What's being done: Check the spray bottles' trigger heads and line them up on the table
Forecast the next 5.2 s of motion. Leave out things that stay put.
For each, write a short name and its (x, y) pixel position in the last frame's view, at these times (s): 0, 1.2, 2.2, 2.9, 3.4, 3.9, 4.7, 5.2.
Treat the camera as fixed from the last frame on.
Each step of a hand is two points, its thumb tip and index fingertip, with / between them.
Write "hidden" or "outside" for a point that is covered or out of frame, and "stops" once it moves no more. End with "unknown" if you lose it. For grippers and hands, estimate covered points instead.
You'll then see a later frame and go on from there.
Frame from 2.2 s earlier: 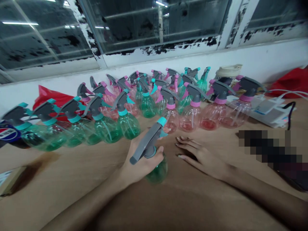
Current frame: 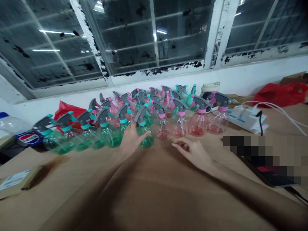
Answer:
green spray bottle: (143, 129) (143, 123) stops
pink spray bottle: (162, 121) (163, 126) (153, 163) (152, 151) stops
left hand: (149, 131)/(140, 124) (146, 128)/(139, 116) (160, 153)/(162, 136) (158, 140)/(166, 132) (158, 142)/(162, 142) (157, 145)/(162, 141) (159, 144)/(163, 141) (158, 144)/(162, 143)
right hand: (175, 145)/(173, 143) (157, 131)/(167, 120) (149, 191)/(152, 153) (173, 158)/(172, 149) (174, 159)/(172, 150) (175, 162)/(172, 150) (176, 164)/(172, 150) (176, 164)/(173, 150)

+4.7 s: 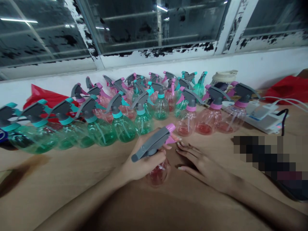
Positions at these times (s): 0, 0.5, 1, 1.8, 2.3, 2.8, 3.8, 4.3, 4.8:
left hand: (166, 151)/(172, 148) (165, 152)/(169, 149) (161, 151)/(158, 154) (162, 150)/(158, 152) (162, 150)/(161, 151) (162, 150)/(157, 151) (161, 151)/(161, 150) (162, 150)/(164, 148) (163, 144)/(165, 141)

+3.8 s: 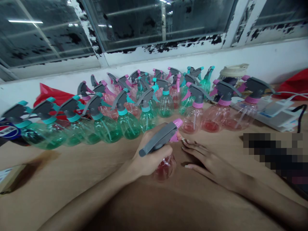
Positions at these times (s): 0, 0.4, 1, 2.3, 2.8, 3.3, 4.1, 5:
pink spray bottle: (162, 154) (162, 154) (162, 150) hidden hidden (161, 151) (170, 117) (170, 113)
left hand: (168, 147)/(168, 146) (169, 146)/(171, 144) (170, 141)/(171, 138) unknown
right hand: (188, 167)/(183, 148) (187, 166)/(183, 148) (188, 166)/(183, 148) (188, 166)/(182, 146) (182, 174)/(178, 149) (151, 179)/(161, 143) (166, 128)/(175, 115) (196, 115)/(195, 115)

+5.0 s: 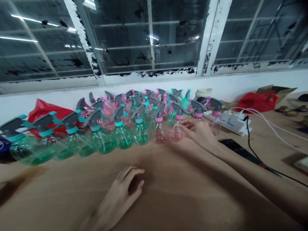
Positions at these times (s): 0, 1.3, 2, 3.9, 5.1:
pink spray bottle: (179, 123) (177, 160) (145, 163) (155, 151) hidden
left hand: (141, 180)/(145, 174) (175, 173)/(160, 138) (148, 153)/(151, 149) (159, 144)/(163, 143) unknown
right hand: (178, 125)/(179, 125) (166, 183)/(173, 155) (160, 172)/(157, 157) (172, 167)/(167, 154) (172, 167)/(166, 153)

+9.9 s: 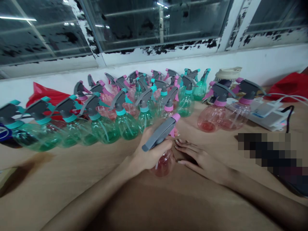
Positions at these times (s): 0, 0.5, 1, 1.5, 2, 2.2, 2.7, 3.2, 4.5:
pink spray bottle: (162, 149) (160, 149) (162, 148) (163, 145) (194, 123) (193, 118) (190, 111) stops
pink spray bottle: (216, 110) (216, 110) (216, 110) (216, 110) (216, 110) (216, 110) (216, 110) (215, 109) (189, 166)
left hand: (169, 141)/(169, 142) (166, 138)/(164, 141) (168, 137)/(175, 132) (175, 138)/(175, 123) (176, 154)/(176, 151) (174, 155)/(176, 154) (176, 154)/(176, 155) (175, 153)/(177, 156) (204, 174)/(196, 136)
right hand: (181, 163)/(174, 147) (181, 163)/(174, 148) (180, 167)/(175, 149) (152, 166)/(160, 140) (188, 134)/(196, 122) (186, 127)/(193, 116) (185, 120)/(190, 104) (221, 111)/(222, 113) (174, 198)/(187, 160)

